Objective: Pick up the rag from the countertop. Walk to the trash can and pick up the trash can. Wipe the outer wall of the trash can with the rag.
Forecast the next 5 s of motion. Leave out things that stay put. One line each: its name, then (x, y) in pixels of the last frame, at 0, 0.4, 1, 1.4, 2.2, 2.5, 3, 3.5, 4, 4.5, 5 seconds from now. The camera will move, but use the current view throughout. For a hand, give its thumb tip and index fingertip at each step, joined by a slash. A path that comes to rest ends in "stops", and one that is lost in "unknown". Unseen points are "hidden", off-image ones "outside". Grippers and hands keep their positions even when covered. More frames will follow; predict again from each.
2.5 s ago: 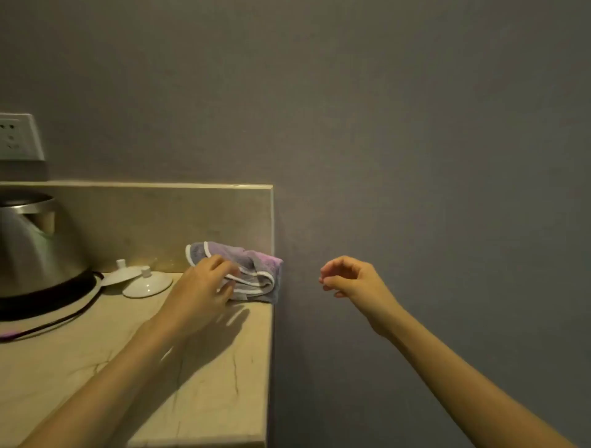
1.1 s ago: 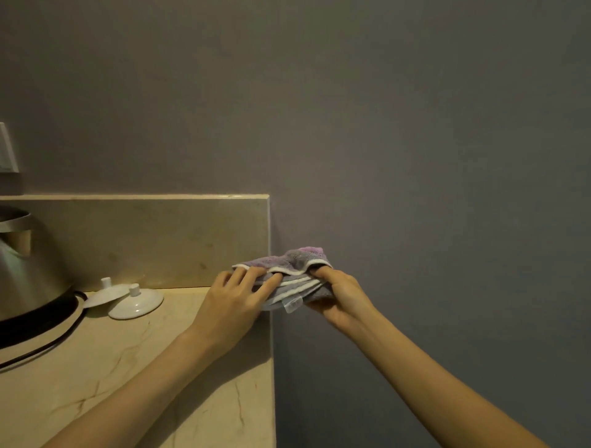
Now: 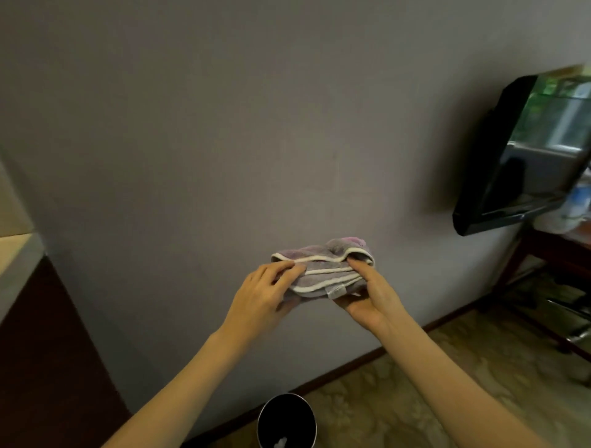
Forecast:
purple-gray rag with white trim: (323, 269) (349, 308) (354, 382) (338, 447) outside outside outside outside outside outside outside
black trash can with silver rim: (287, 427) (287, 427) (287, 427) (287, 427) (287, 427) (287, 427) (287, 427) (288, 445) outside (282, 445) (277, 444)
left hand: (293, 301)/(300, 269) (330, 334)/(341, 319) (276, 398)/(282, 391) (258, 444)/(266, 444) outside outside outside outside (295, 444)/outside (278, 420)/(281, 420) (276, 424)/(278, 419)
right hand: (341, 263)/(339, 263) (356, 302)/(357, 303) (363, 371)/(368, 366) (345, 435)/(349, 425) outside outside outside outside outside outside outside

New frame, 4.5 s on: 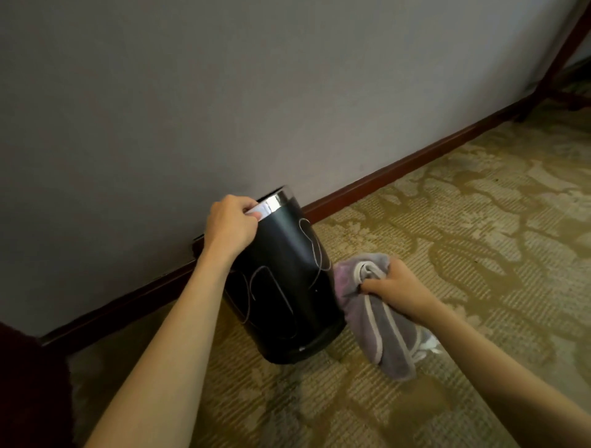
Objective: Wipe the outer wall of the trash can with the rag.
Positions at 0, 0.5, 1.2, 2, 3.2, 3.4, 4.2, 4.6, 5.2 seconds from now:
purple-gray rag with white trim: (379, 312) (344, 309) (363, 325) (359, 329) (339, 285) (353, 292) (359, 285) (377, 300) (344, 291)
black trash can with silver rim: (275, 279) (267, 279) (274, 282) (274, 284) (280, 283) (290, 285) (293, 280) (294, 293) (276, 290)
left hand: (254, 212)/(261, 214) (250, 218)/(254, 213) (263, 225)/(267, 219) (261, 227)/(268, 222) (284, 228)/(290, 234) (293, 233)/(288, 210) (233, 264)/(241, 267) (284, 253)/(285, 262) (240, 243)/(248, 252)
right hand: (362, 287)/(349, 274) (330, 291)/(328, 272) (353, 304)/(348, 291) (347, 309)/(339, 298) (334, 279)/(325, 259) (346, 281)/(339, 266) (356, 272)/(353, 254) (366, 281)/(364, 270) (340, 271)/(337, 268)

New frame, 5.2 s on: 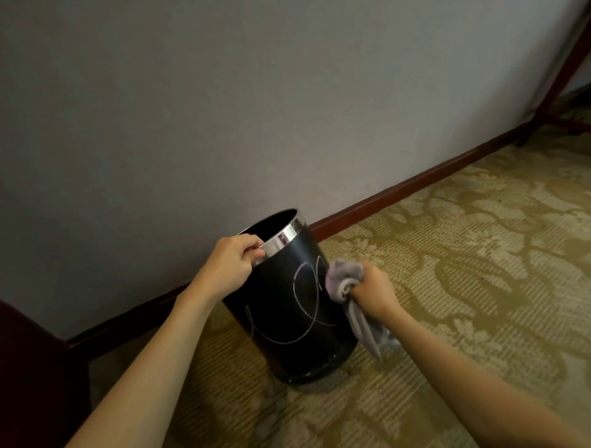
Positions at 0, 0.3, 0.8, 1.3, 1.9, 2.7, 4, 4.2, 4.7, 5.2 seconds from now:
purple-gray rag with white trim: (354, 299) (327, 257) (350, 302) (378, 349) (340, 281) (355, 281) (402, 312) (370, 283) (388, 312) (349, 280)
black trash can with silver rim: (289, 298) (292, 298) (288, 297) (288, 296) (290, 296) (299, 296) (331, 312) (325, 310) (292, 304) (312, 305)
left hand: (260, 251)/(268, 258) (267, 250)/(278, 252) (264, 249)/(276, 246) (272, 244)/(287, 242) (288, 245)/(302, 253) (308, 246)/(308, 257) (330, 238)/(329, 251) (306, 237)/(307, 252) (244, 250)/(254, 254) (291, 240)/(297, 237)
right hand: (350, 279)/(348, 278) (322, 243)/(317, 236) (342, 285)/(340, 284) (366, 334)/(362, 316) (335, 273)/(334, 259) (352, 263)/(347, 254) (394, 294)/(386, 284) (368, 265)/(360, 242) (376, 297)/(366, 285) (337, 270)/(329, 247)

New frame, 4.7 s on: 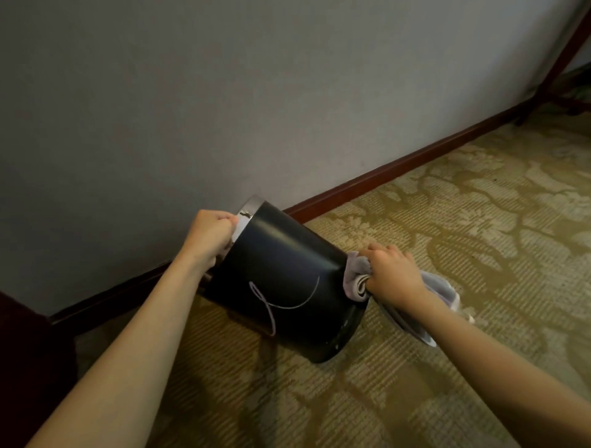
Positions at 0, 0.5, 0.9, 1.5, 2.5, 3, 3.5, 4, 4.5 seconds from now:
purple-gray rag with white trim: (379, 288) (340, 255) (390, 301) (397, 295) (397, 281) (376, 258) (402, 293) (366, 241) (399, 295)
black trash can with silver rim: (282, 280) (302, 281) (302, 278) (313, 268) (328, 263) (330, 264) (323, 261) (328, 263) (316, 260)
left hand: (231, 225)/(242, 228) (281, 214)/(287, 211) (275, 206)/(280, 219) (257, 244)/(269, 241) (289, 228)/(297, 225) (296, 237)/(305, 232) (279, 230)/(287, 222) (306, 234)/(315, 234) (267, 232)/(275, 229)
right hand: (367, 273)/(358, 261) (328, 245)/(320, 222) (380, 278)/(376, 260) (394, 273)/(392, 260) (390, 265)/(387, 253) (371, 236)/(372, 228) (395, 274)/(389, 265) (359, 227)/(351, 206) (391, 285)/(381, 267)

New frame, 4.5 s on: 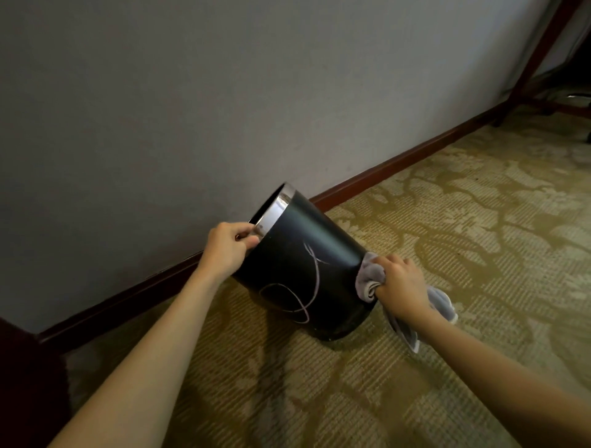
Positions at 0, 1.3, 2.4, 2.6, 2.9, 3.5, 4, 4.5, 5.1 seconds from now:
purple-gray rag with white trim: (388, 294) (380, 252) (359, 246) (371, 275) (396, 305) (406, 310) (405, 309) (398, 301) (386, 272)
black trash can with silver rim: (306, 263) (334, 266) (323, 261) (314, 259) (318, 260) (322, 277) (324, 273) (316, 271) (321, 268)
left hand: (256, 238)/(264, 234) (334, 242)/(343, 237) (314, 237)/(323, 230) (300, 232)/(306, 227) (284, 234)/(277, 245) (319, 225)/(315, 241) (273, 276)/(278, 265) (241, 275)/(254, 270) (254, 270)/(275, 270)
right hand: (379, 284)/(369, 267) (377, 232)/(376, 225) (350, 234)/(351, 218) (362, 269)/(359, 249) (388, 297)/(383, 273) (399, 293)/(396, 275) (401, 283)/(399, 276) (392, 276)/(391, 264) (384, 251)/(382, 239)

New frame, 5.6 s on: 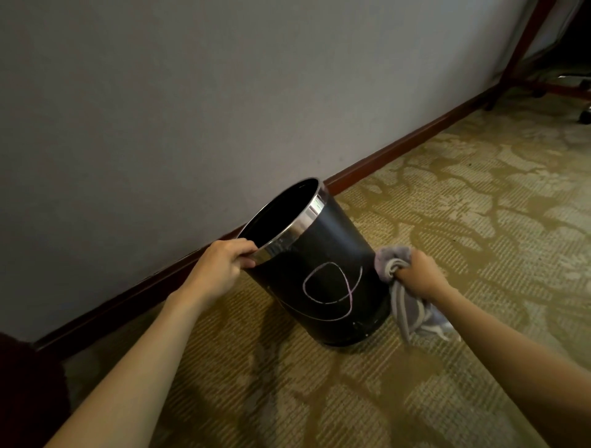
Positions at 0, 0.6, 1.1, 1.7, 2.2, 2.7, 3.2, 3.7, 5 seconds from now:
purple-gray rag with white trim: (403, 285) (380, 247) (383, 243) (406, 296) (352, 233) (382, 275) (353, 248) (352, 257) (359, 266)
black trash can with silver rim: (317, 263) (325, 262) (329, 260) (322, 259) (319, 254) (306, 253) (307, 249) (299, 249) (300, 244)
left hand: (247, 262)/(266, 263) (259, 258)/(281, 260) (276, 254)/(290, 257) (264, 252)/(279, 251) (264, 252)/(275, 254) (250, 259)/(260, 257) (264, 253)/(272, 256) (263, 258)/(272, 264) (263, 248)/(266, 254)
right hand: (397, 267)/(397, 272) (374, 234)/(363, 224) (377, 224)/(369, 218) (397, 282)/(388, 277) (342, 220)/(332, 203) (373, 260)/(362, 243) (346, 237)/(334, 229) (345, 244)/(336, 236) (353, 257)/(340, 240)

